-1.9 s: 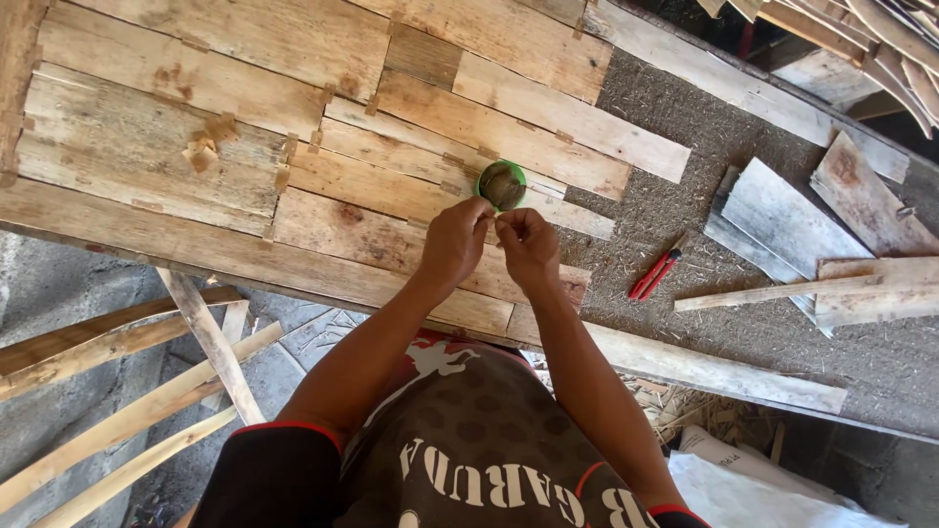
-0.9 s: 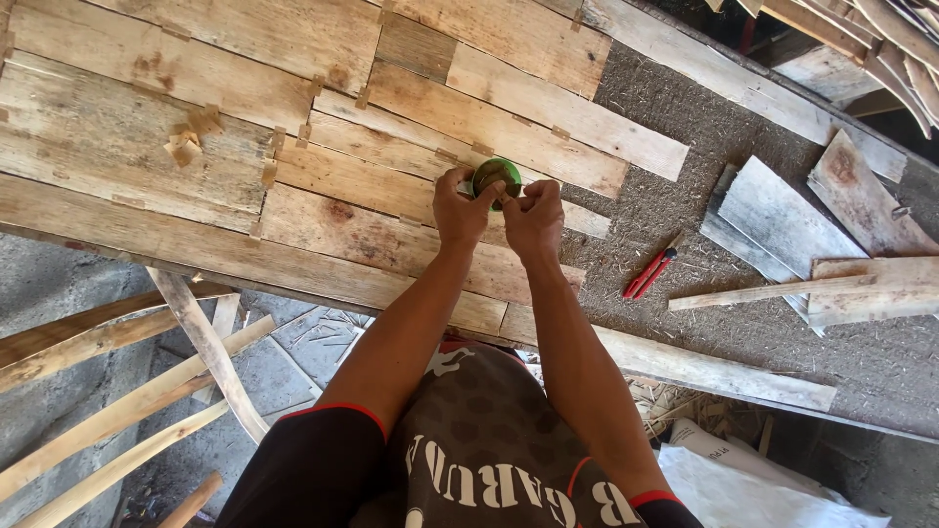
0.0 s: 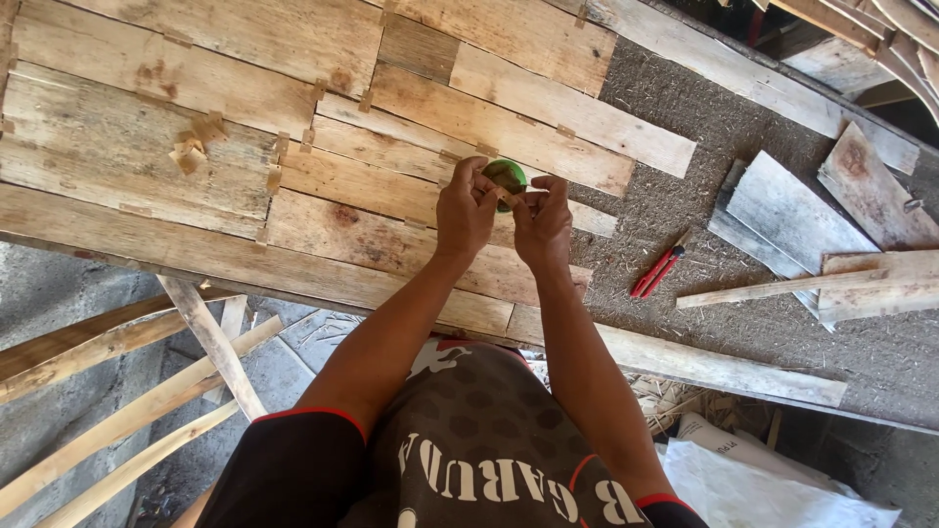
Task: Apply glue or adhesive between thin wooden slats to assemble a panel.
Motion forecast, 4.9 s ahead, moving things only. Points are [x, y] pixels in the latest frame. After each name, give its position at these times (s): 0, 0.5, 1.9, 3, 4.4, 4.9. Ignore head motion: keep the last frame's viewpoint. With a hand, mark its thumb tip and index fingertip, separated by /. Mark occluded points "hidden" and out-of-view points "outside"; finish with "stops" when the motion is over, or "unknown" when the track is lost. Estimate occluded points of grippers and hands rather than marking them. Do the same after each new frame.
small strip of brown paper tape: [508, 197] [500, 191] [506, 46] [454, 20] [453, 14] [446, 17]
left hand: [501, 190]/[486, 160] [497, 187]/[483, 161] [447, 68]/[436, 18] [448, 50]/[448, 5] [444, 45]/[444, 2] [445, 43]/outside
right hand: [512, 198]/[535, 185] [505, 186]/[528, 186] [490, 42]/[492, 45] [456, 16]/[463, 17] [456, 2]/[479, 7] [444, 18]/outside

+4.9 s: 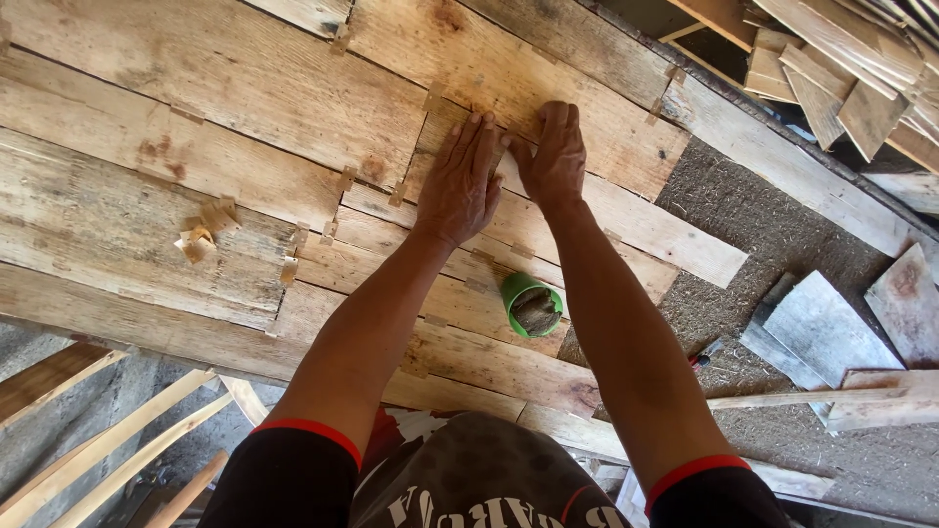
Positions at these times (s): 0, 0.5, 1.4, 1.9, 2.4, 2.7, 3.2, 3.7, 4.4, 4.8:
small strip of brown paper tape: hidden hidden hidden hidden hidden hidden hidden [204, 250] [353, 330] [472, 370]
left hand: [501, 174]/[491, 119] [499, 173]/[488, 116] [259, 284]/[256, 273] [252, 246]/[214, 220] [232, 259]/[199, 239] [204, 261]/[212, 256] [240, 269]/[226, 263] [244, 267]/[219, 244] [361, 323]/[332, 286] [469, 371]/[446, 322]
right hand: [503, 135]/[542, 113] [555, 189]/[584, 150] [555, 386]/[569, 369] [535, 406]/[548, 384] [536, 405]/[550, 384] [537, 403]/[550, 380] [530, 405]/[543, 382] [528, 404]/[539, 381] [477, 399]/[476, 377] [481, 369]/[478, 358]

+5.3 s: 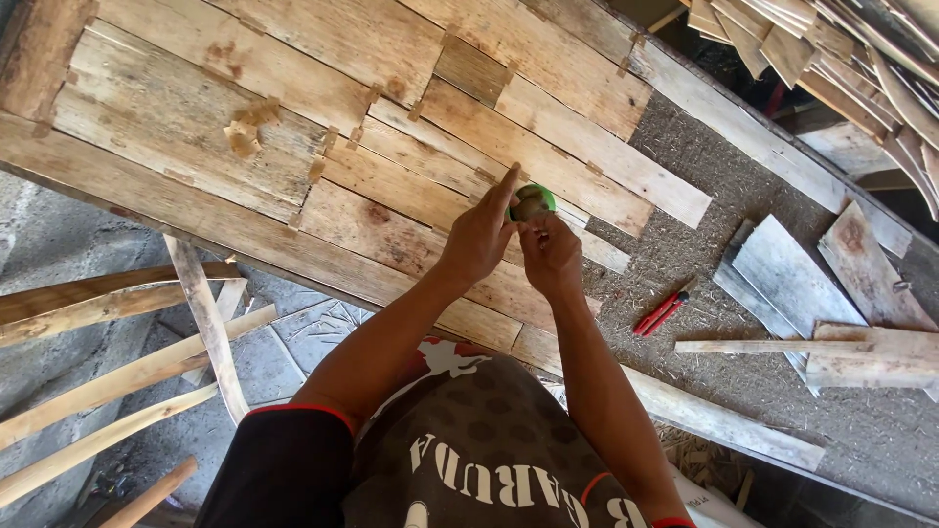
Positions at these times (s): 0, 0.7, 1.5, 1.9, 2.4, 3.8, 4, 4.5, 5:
small strip of brown paper tape: [522, 224] [529, 215] [534, 217] [535, 219] [526, 209] [466, 137] [471, 80] [417, 61] [414, 64]
left hand: [519, 228]/[514, 163] [530, 208]/[507, 191] [532, 212]/[523, 184] [533, 219]/[521, 182] [519, 202]/[511, 177] [464, 143]/[457, 137] [425, 110]/[413, 87] [425, 101]/[407, 68] [423, 101]/[405, 71]
right hand: [521, 226]/[525, 226] [535, 216]/[540, 225] [547, 222]/[548, 228] [544, 222]/[546, 227] [554, 240]/[548, 215] [479, 129]/[484, 130] [465, 75]/[466, 77] [425, 52]/[426, 51] [420, 55]/[423, 53]

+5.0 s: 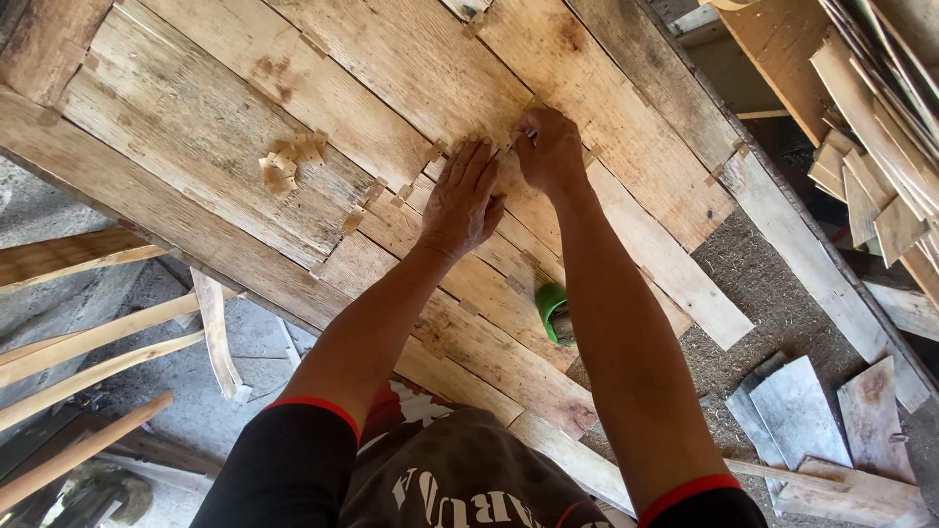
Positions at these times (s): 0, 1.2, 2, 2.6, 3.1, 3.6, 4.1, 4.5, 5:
right hand: [516, 136]/[520, 134] [510, 137]/[517, 134] [511, 137]/[523, 133] [500, 139]/[530, 137] [503, 134]/[530, 136] [501, 128]/[534, 133] [498, 138]/[533, 130] [504, 134]/[534, 126] [520, 120]/[540, 127]

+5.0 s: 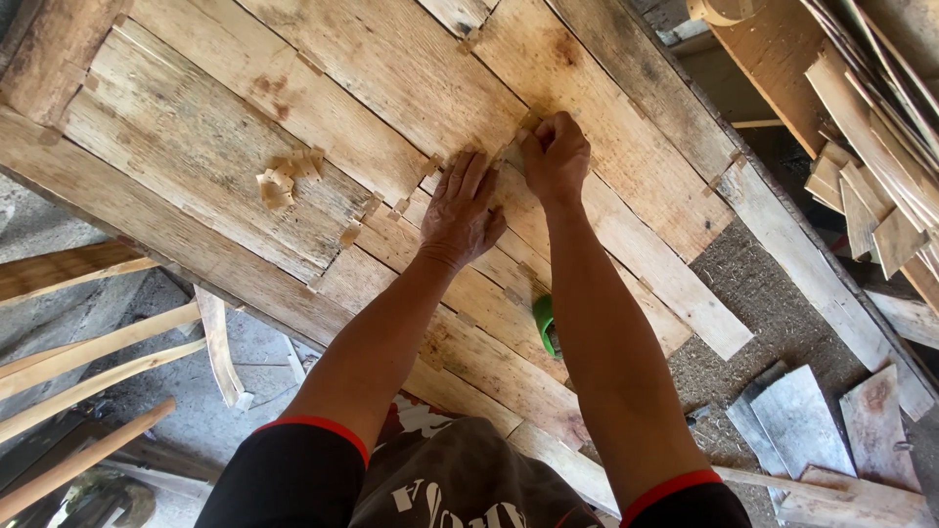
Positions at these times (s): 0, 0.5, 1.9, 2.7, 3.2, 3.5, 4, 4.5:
red utility knife: [694, 415] [694, 415] [685, 449] [708, 431] [737, 492] [590, 420] [246, 268] [172, 153]
small strip of brown paper tape: [509, 148] [505, 158] [521, 202] hidden hidden hidden hidden hidden
left hand: [499, 212]/[490, 165] [499, 211]/[482, 155] [444, 366]/[416, 316] [331, 446]/[337, 444] [269, 440]/[280, 438] [100, 449]/[79, 425] outside [250, 299]/[216, 253]
right hand: [519, 136]/[540, 142] [504, 169]/[524, 136] [652, 435]/[686, 443] [684, 412]/[690, 421] [712, 472]/[741, 489] [562, 409]/[575, 393] [235, 257]/[248, 246] [189, 150]/[200, 148]

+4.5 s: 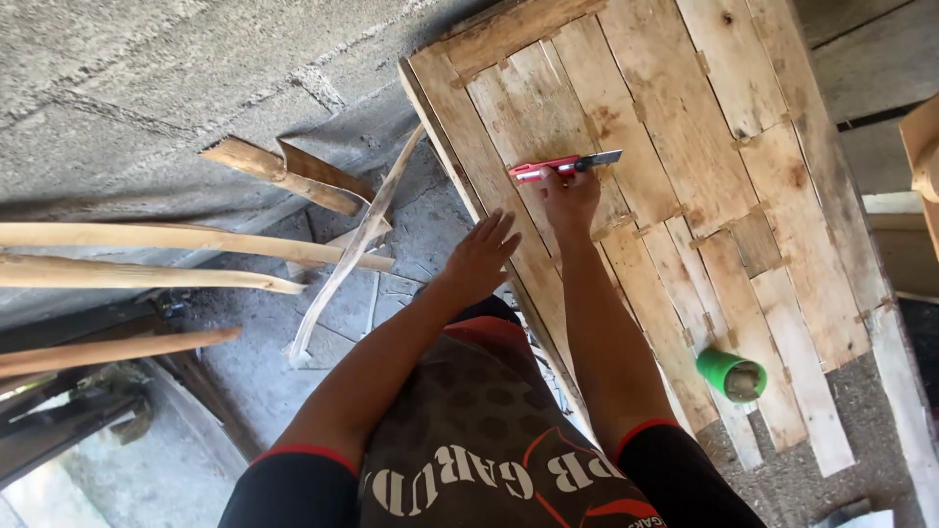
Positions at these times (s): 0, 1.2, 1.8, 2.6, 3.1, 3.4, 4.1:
red utility knife: [560, 167] [542, 138] [538, 143] [524, 132] [539, 136] [547, 92] [544, 66]
left hand: [509, 277]/[518, 235] [515, 270]/[516, 210] [516, 268]/[515, 208] [512, 272]/[514, 211] [516, 270]/[518, 208] [534, 250]/[528, 206] [517, 181]/[510, 124]
right hand: [545, 166]/[551, 168] [531, 150]/[540, 147] [528, 157]/[539, 150] [518, 144]/[529, 140] [531, 149]/[539, 142] [530, 96]/[541, 95] [528, 71]/[537, 73]

